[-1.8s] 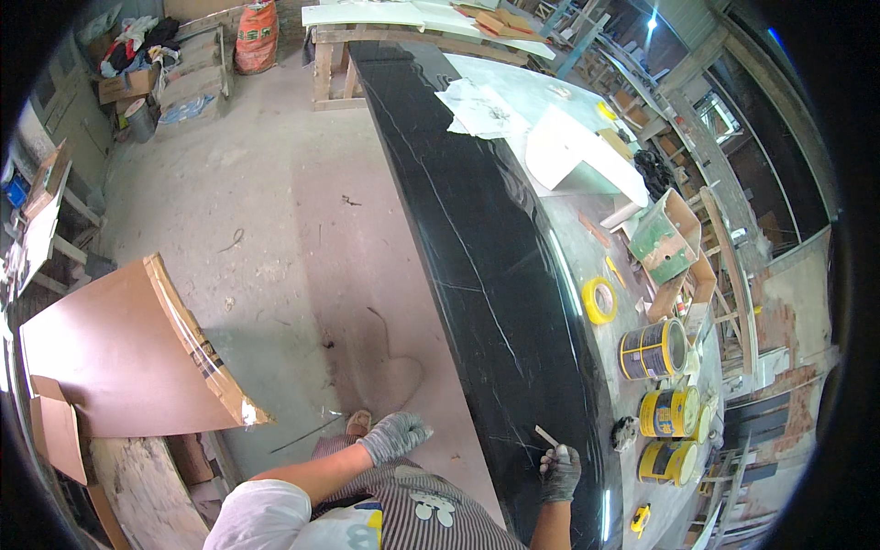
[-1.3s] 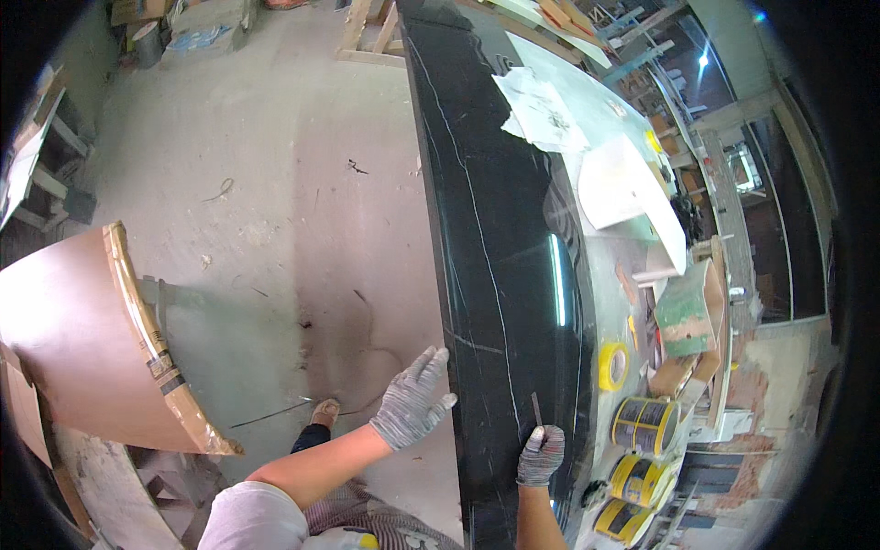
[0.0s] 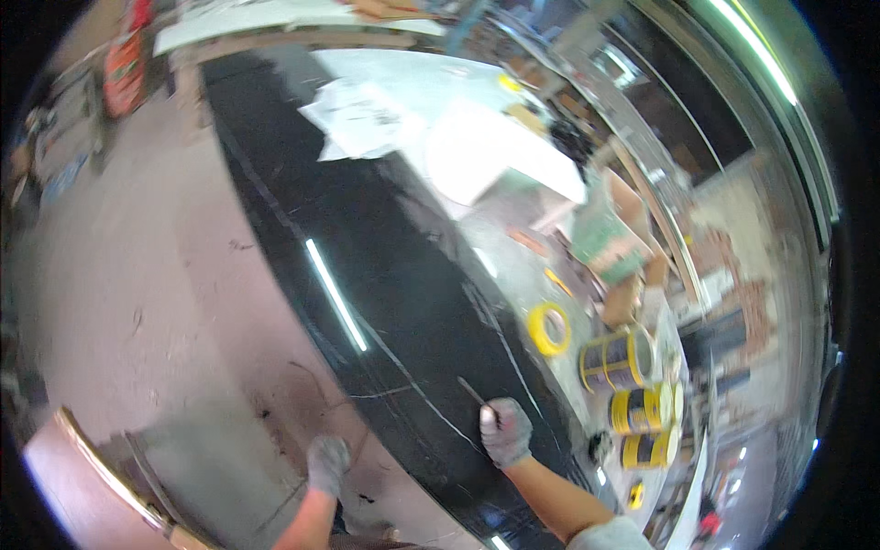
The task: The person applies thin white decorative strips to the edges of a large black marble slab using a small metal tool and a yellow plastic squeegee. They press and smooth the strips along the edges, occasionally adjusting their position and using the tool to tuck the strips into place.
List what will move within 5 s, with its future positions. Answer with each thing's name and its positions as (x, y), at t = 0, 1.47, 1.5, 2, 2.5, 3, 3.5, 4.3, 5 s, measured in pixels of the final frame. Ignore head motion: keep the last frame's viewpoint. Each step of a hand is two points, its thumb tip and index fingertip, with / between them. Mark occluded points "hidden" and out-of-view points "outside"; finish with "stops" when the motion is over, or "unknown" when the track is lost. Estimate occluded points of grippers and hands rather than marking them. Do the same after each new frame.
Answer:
thin metal blade: (474, 393) (511, 464) stops
yellow plastic squeegee: (557, 280) (557, 280) (557, 280) (543, 272) (539, 376) (569, 360) outside outside outside
left hand: (347, 452)/(348, 449) (316, 487)/(314, 479) (311, 482)/(310, 476) (287, 470)/(288, 475) (304, 479)/(306, 483) outside/(368, 548) outside outside outside/(348, 542)
right hand: (484, 411)/(490, 407) (553, 310)/(558, 298) (554, 307)/(559, 296) (547, 290)/(543, 283) (544, 395)/(540, 378) (568, 374)/(568, 368) outside outside outside

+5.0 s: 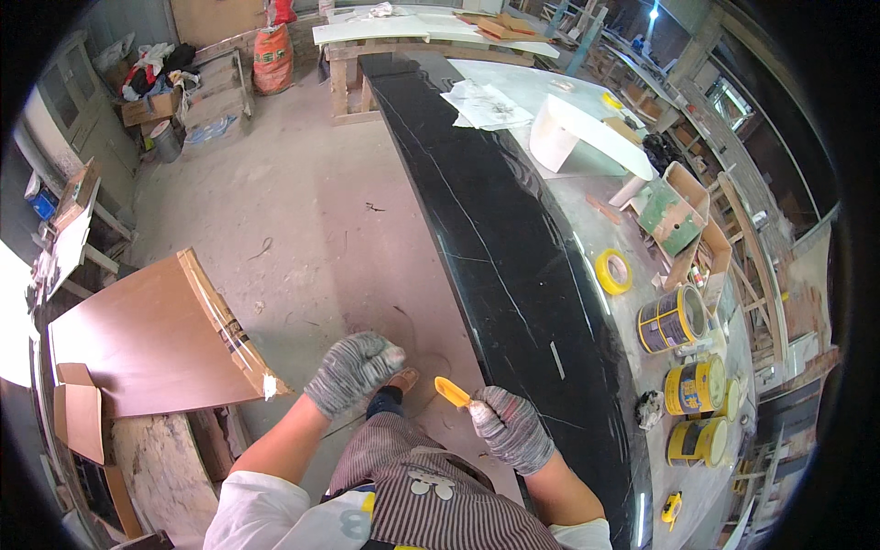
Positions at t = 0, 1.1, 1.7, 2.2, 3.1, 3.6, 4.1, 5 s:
yellow plastic squeegee: (452, 393) (454, 372) (440, 401) (455, 411) (510, 418) (505, 409) (500, 392) (490, 319)
left hand: (402, 361)/(396, 355) (445, 364)/(444, 369) (428, 397)/(423, 396) (415, 388)/(413, 387) (418, 431)/(418, 438) (417, 429)/(416, 437) (412, 430)/(412, 437) (403, 396)/(403, 404)
right hand: (471, 408)/(473, 406) (465, 395)/(470, 394) (453, 418)/(462, 420) (467, 432)/(470, 425) (520, 429)/(521, 419) (514, 423)/(517, 412) (509, 406)/(512, 395) (493, 335)/(498, 324)

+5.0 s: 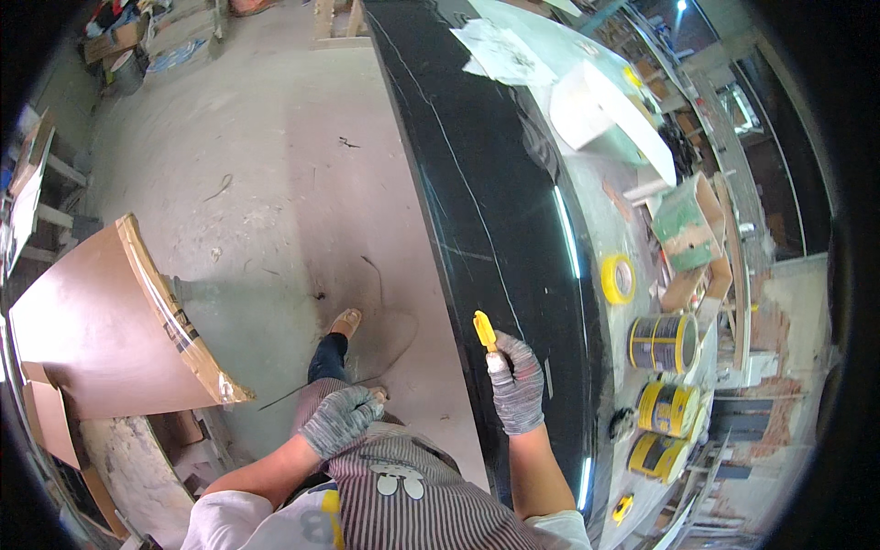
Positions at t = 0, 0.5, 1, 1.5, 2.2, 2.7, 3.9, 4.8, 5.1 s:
yellow plastic squeegee: (485, 333) (434, 186) (397, 131) (396, 131) (403, 137) (404, 134) (387, 99) (386, 113) (382, 103)
left hand: (377, 407)/(377, 413) (363, 348)/(361, 355) (354, 331)/(354, 332) (351, 328)/(352, 327) (348, 322)/(349, 326) (346, 319)/(348, 322) (331, 318)/(335, 322) (317, 303)/(322, 312) (314, 300)/(317, 310)
right hand: (489, 355)/(494, 340) (461, 226)/(459, 223) (437, 177)/(432, 158) (433, 181)/(425, 156) (434, 197)/(430, 163) (438, 191)/(432, 158) (431, 113)/(434, 107) (420, 115)/(421, 114) (418, 101)/(415, 99)

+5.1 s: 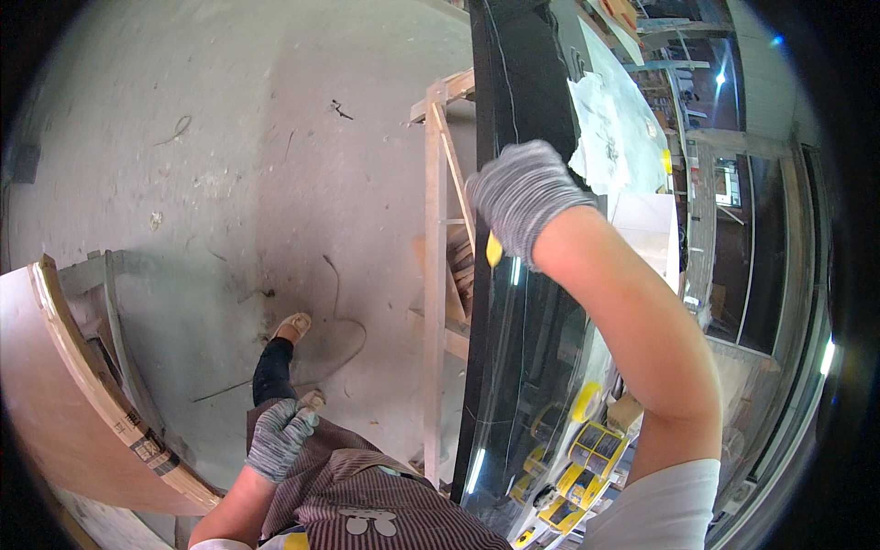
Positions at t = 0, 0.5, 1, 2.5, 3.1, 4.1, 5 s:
thin metal blade: hidden hidden (529, 501) (529, 501) (513, 493) (489, 500) (486, 507)
yellow plastic squeegee: (494, 249) (490, 390) (440, 522) (503, 473) (554, 480) stops
left hand: (307, 411)/(311, 422) (361, 438)/(360, 426) (449, 528)/(445, 519) (373, 499)/(370, 502) (396, 477)/(392, 473) (436, 442)/(427, 448) (435, 449)/(425, 454)
right hand: (513, 210)/(507, 197) (524, 409)/(513, 396) (440, 538)/(419, 531) (501, 489)/(510, 480) (481, 445)/(481, 439) (460, 447)/(464, 444) (459, 454)/(462, 451)

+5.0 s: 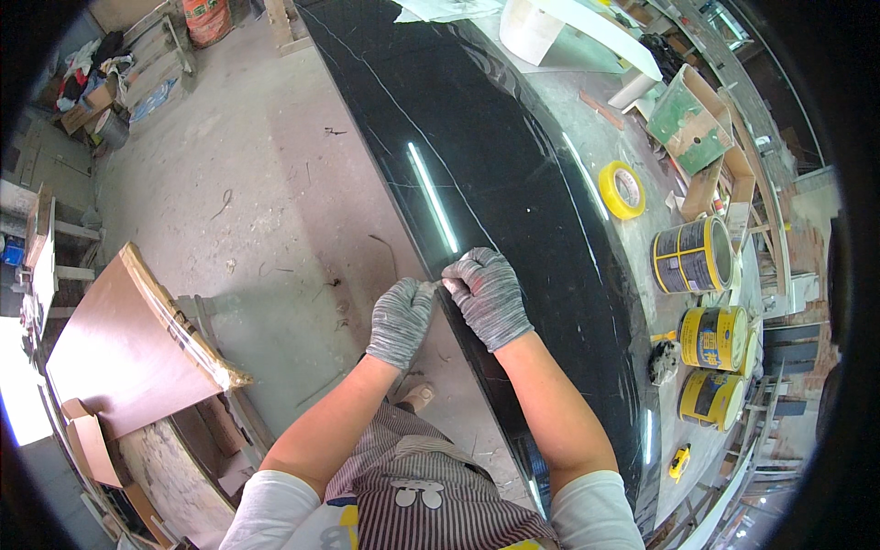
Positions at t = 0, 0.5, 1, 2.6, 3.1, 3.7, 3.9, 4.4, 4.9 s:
thin metal blade: (439, 283) (447, 304) (458, 328) (496, 411) (506, 432) (517, 459) (506, 439) (506, 449) (515, 470)
left hand: (426, 285)/(421, 300) (436, 301)/(429, 313) (445, 317)/(435, 330) (474, 381)/(465, 392) (486, 411)/(475, 420) (490, 424)/(482, 427) (481, 394)/(471, 402) (487, 405)/(477, 411) (497, 428)/(488, 432)
right hand: (451, 280)/(451, 273) (458, 297)/(459, 289) (465, 315)/(465, 307) (498, 380)/(501, 378) (506, 410)/(509, 406) (513, 420)/(515, 417) (503, 390)/(504, 384) (508, 401)/(509, 397) (517, 424)/(518, 421)

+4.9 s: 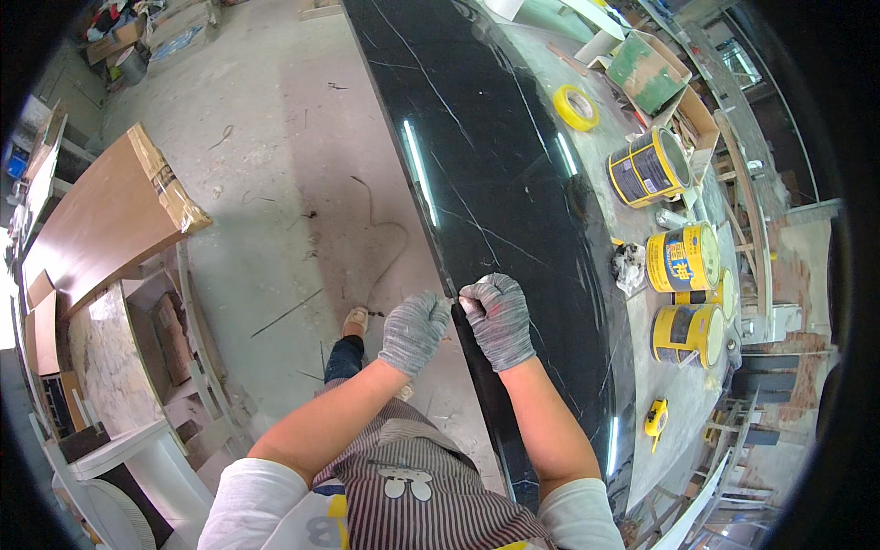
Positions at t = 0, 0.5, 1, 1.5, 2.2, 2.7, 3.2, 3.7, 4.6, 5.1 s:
thin metal blade: (454, 300) (467, 335) (481, 378) (491, 423) (527, 383) (538, 344) (442, 246) (498, 277) (504, 234) (418, 204)
left hand: (444, 305)/(433, 312) (454, 338)/(445, 343) (469, 380)/(460, 385) (477, 430)/(473, 424) (441, 248)/(416, 244) (287, 352)/(275, 343) (423, 220)/(404, 229) (355, 221)/(355, 218) (310, 276)/(303, 264) (407, 214)/(409, 203)
right hand: (465, 300)/(466, 293) (477, 336)/(479, 330) (490, 379)/(493, 375) (499, 426)/(503, 422) (531, 397)/(533, 387) (542, 360)/(542, 348) (461, 263)/(457, 253) (506, 292)/(508, 285) (507, 253)/(509, 246) (425, 200)/(422, 188)

